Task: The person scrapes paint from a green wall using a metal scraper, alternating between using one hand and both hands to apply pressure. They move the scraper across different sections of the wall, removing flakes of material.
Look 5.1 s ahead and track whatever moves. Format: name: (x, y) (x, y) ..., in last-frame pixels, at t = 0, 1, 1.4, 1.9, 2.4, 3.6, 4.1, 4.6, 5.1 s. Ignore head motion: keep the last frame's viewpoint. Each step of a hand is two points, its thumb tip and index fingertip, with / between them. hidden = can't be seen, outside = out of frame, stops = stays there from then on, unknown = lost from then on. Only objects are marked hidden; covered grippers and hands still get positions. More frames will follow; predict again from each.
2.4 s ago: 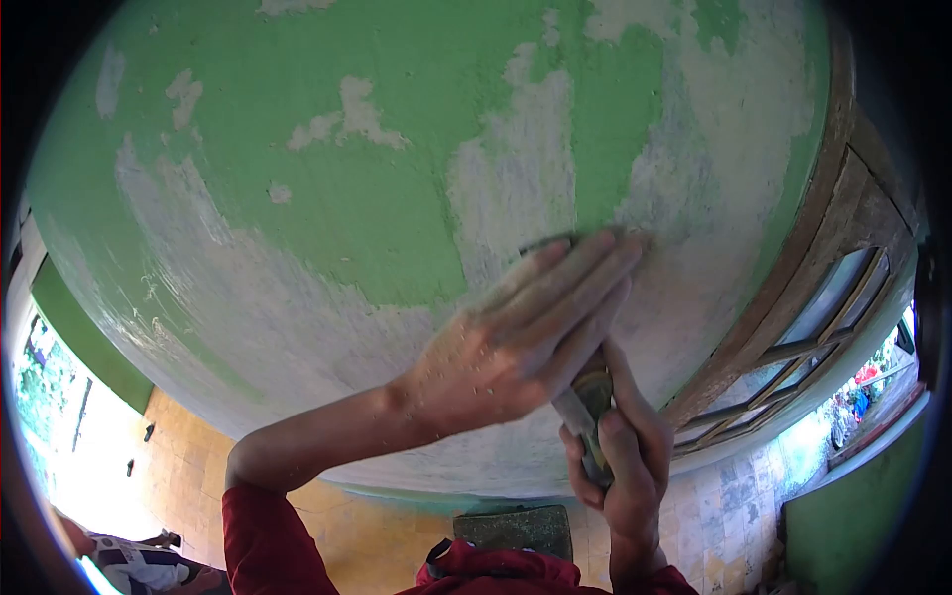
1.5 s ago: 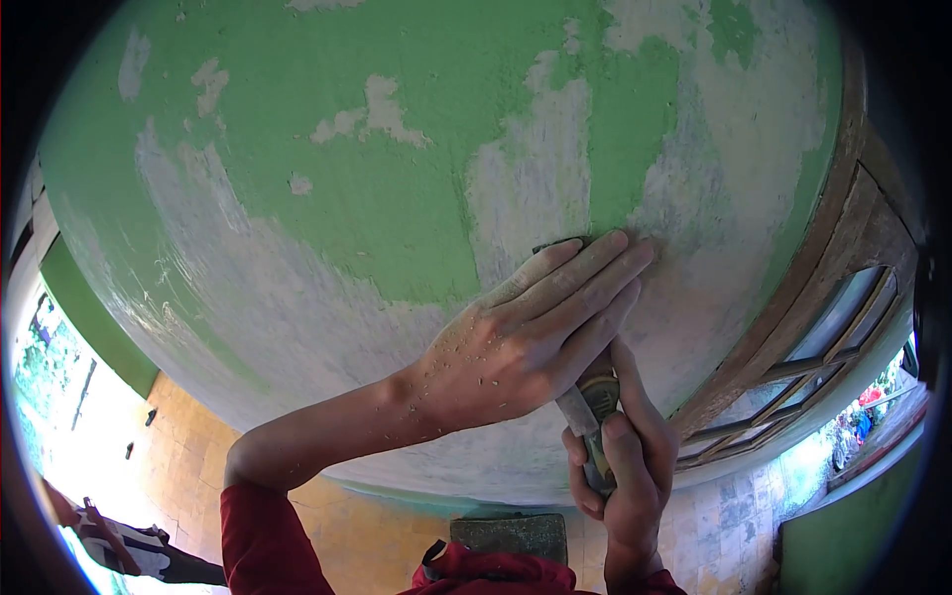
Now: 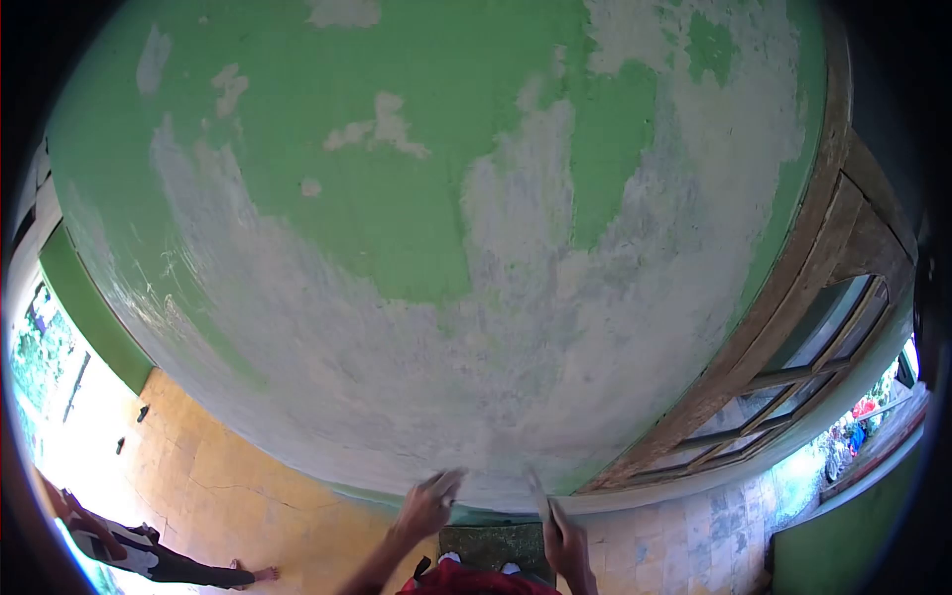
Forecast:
wide metal scraper with green-yellow handle: (547, 509) (563, 374) (566, 372) (573, 368) (581, 367) (587, 333) (590, 335) (593, 294) (583, 586)
narrow putty knife with gray handle: (446, 488) (550, 418) (555, 419) (564, 416) (567, 420) (576, 377) (574, 375) (583, 327) (553, 433)
left hand: (447, 499)/(457, 484) (550, 358)/(592, 306) (554, 349)/(594, 300) (559, 351)/(599, 289) unknown
right hand: (551, 525)/(552, 503) (553, 430)/(582, 346) (568, 420)/(581, 345) (582, 409)/(592, 331) (595, 406)/(598, 325) (606, 382)/(598, 304) (607, 388)/(600, 309) (601, 346)/(600, 265) (577, 581)/(581, 566)

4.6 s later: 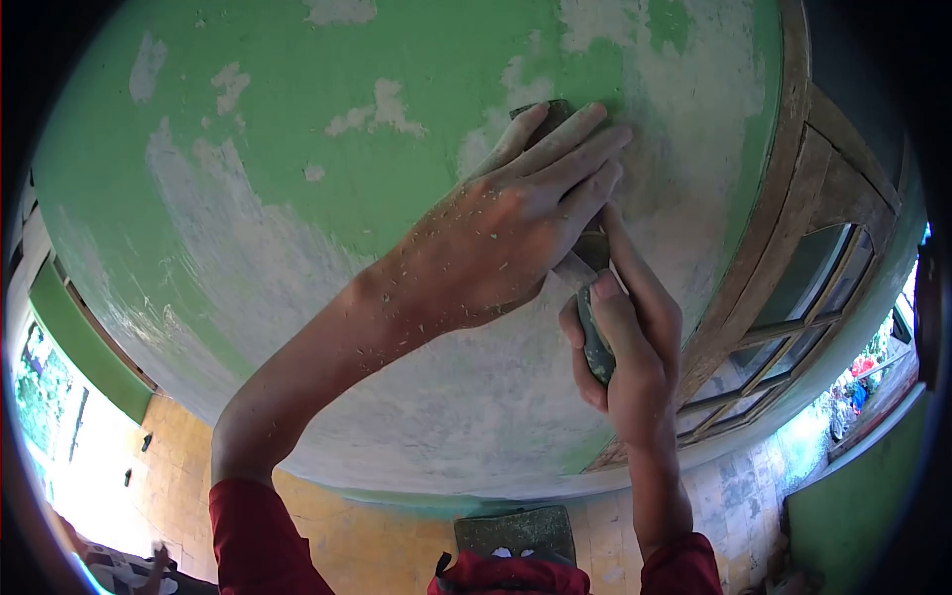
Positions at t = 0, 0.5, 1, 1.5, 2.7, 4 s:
wide metal scraper with green-yellow handle: (586, 245) (605, 561) (557, 480) (553, 460) (617, 346) (633, 312)
narrow putty knife with gray handle: (580, 277) (562, 390) (548, 455) (537, 494) (650, 355) (678, 324)
left hand: (558, 230)/(623, 167) (440, 530)/(439, 528) (484, 513)/(481, 511) (553, 464)/(568, 455) (605, 296)/(637, 267) (631, 299)/(632, 265)
right hand: (600, 289)/(588, 222) (598, 557)/(601, 542) (571, 493)/(565, 479) (580, 498)/(569, 470) (621, 367)/(595, 327) (658, 341)/(621, 298)

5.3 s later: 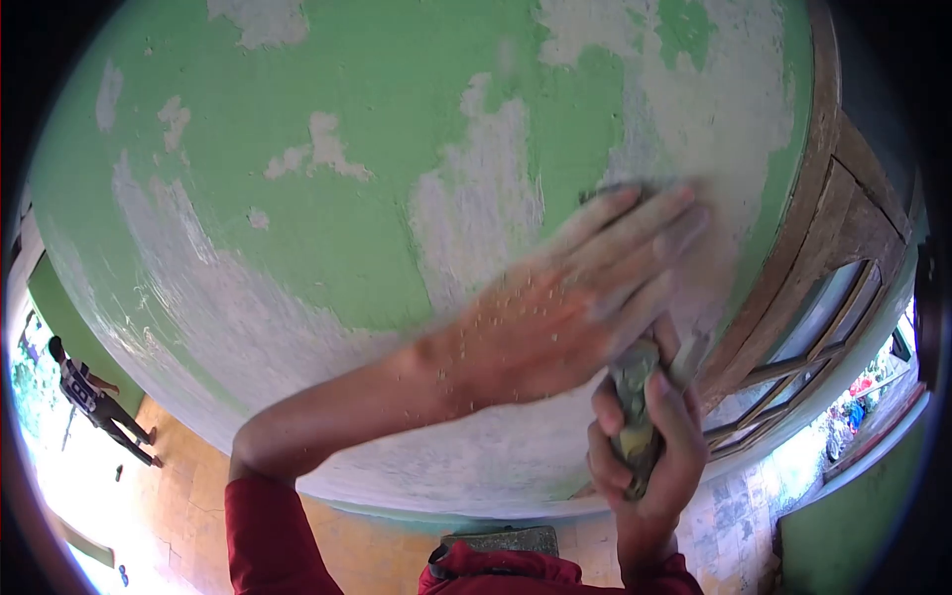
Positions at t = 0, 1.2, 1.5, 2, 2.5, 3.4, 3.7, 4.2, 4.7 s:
wide metal scraper with green-yellow handle: (632, 354) (622, 393) (624, 391) (626, 387) (623, 383) (633, 359) (625, 381) (600, 406) (607, 389)
narrow putty knife with gray handle: (687, 361) (681, 396) (677, 389) (681, 393) (680, 388) (693, 370) (678, 391) (653, 419) (660, 402)
left hand: (634, 330)/(654, 273) (629, 360)/(622, 346) (625, 350)/(623, 335) (621, 341)/(621, 331) (625, 347)/(625, 337) (625, 318)/(625, 313) (617, 347)/(618, 343) (596, 369)/(598, 363) (601, 354)/(599, 348)
right hand: (656, 389)/(623, 325) (658, 401)/(613, 393) (653, 396)/(609, 390) (659, 392)/(609, 384) (651, 396)/(614, 404) (652, 377)/(617, 386) (640, 405)/(608, 421) (613, 424)/(589, 448) (617, 411)/(588, 426)

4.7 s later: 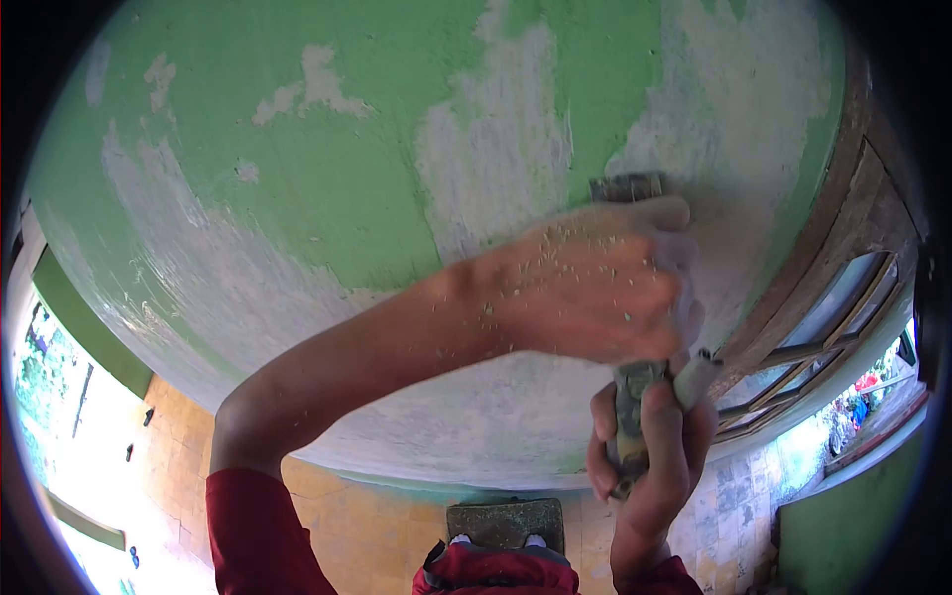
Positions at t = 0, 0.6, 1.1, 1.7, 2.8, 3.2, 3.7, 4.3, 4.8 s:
wide metal scraper with green-yellow handle: (637, 361) (630, 382) (633, 378) (652, 345) (651, 362) (663, 338) (665, 344) (622, 389) (611, 395)
narrow putty knife with gray handle: (695, 379) (681, 399) (684, 398) (710, 364) (708, 381) (725, 354) (729, 362) (672, 407) (663, 411)
left hand: (630, 322)/(629, 315) (630, 329)/(633, 323) (634, 333)/(633, 327) (646, 303)/(646, 300) (648, 308)/(648, 302) (654, 292)/(658, 290) (659, 298)/(658, 293) (623, 342)/(626, 336) (603, 345)/(604, 339)
right hand: (648, 387)/(615, 403) (649, 389)/(621, 413) (649, 392)/(625, 417) (660, 377)/(635, 403) (671, 377)/(636, 395) (687, 363)/(645, 383) (689, 369)/(649, 388) (645, 403)/(617, 428) (626, 407)/(604, 433)

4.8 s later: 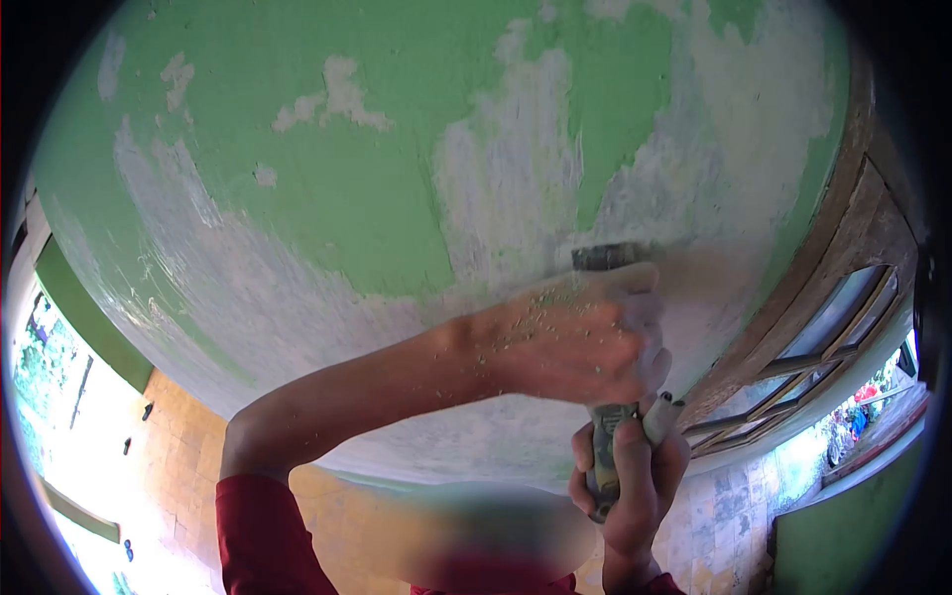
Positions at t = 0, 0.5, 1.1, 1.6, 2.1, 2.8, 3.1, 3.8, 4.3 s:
wide metal scraper with green-yellow handle: (611, 402) (602, 400) (609, 368) (611, 387) (614, 377) (547, 500) (547, 498) (546, 496) (475, 456)
narrow putty knife with gray handle: (660, 418) (651, 418) (667, 383) (666, 403) (667, 395) hidden hidden hidden hidden
left hand: (604, 353)/(606, 348) (604, 338)/(610, 335) (610, 325)/(612, 324) (610, 340)/(607, 338) (607, 331)/(612, 325) (511, 490)/(540, 477) (452, 591)/(434, 573) (466, 509)/(462, 513) (486, 481)/(500, 478)
right hand: (625, 413)/(604, 438) (621, 413)/(594, 431) (623, 396)/(594, 412) (630, 404)/(595, 423) (634, 394)/(598, 411) (564, 510)/(556, 513) (603, 572)/(605, 559) (545, 502)/(550, 504) (496, 507)/(497, 472)

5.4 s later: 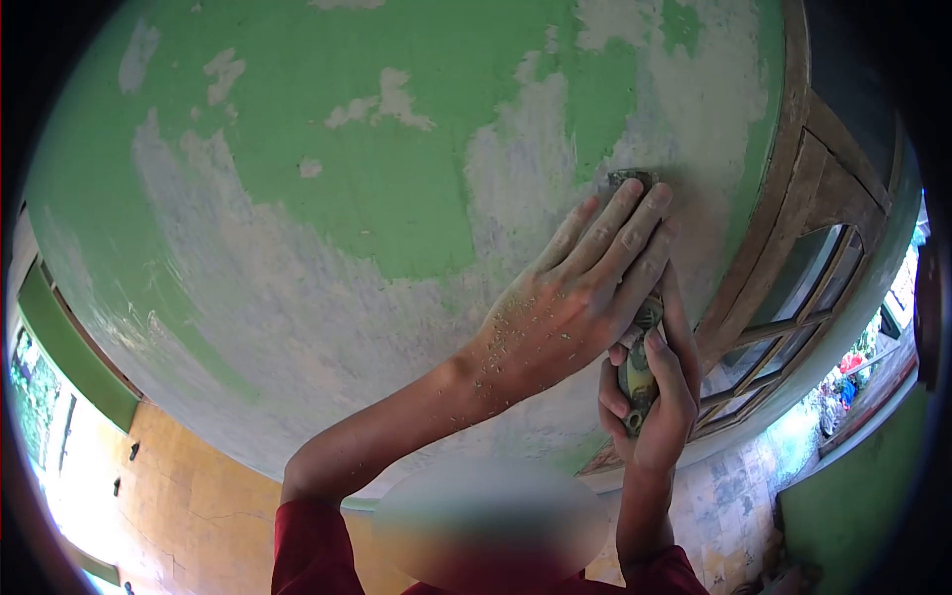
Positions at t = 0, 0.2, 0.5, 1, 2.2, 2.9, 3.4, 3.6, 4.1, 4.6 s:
wide metal scraper with green-yellow handle: (641, 312) (651, 289) (662, 272) (676, 278) (688, 265) (672, 272) stops
narrow putty knife with gray handle: (631, 336) (639, 313) (650, 296) (665, 305) (681, 278) (665, 319) (666, 314) (664, 314) (662, 312) (668, 304)
left hand: (621, 292)/(665, 225) (631, 266)/(668, 192) (639, 249)/(668, 176) (642, 241)/(682, 168) (651, 230)/(690, 149) (637, 281)/(696, 211) (649, 260)/(690, 200) (650, 251)/(687, 201) unknown
right hand: (655, 337)/(651, 264) (665, 317)/(661, 243) (676, 296)/(666, 229) (692, 293)/(679, 222) (704, 290)/(687, 210) (688, 321)/(691, 253) (682, 323)/(674, 242) (688, 323)/(675, 245) (690, 310)/(671, 244) (703, 290)/(677, 233)

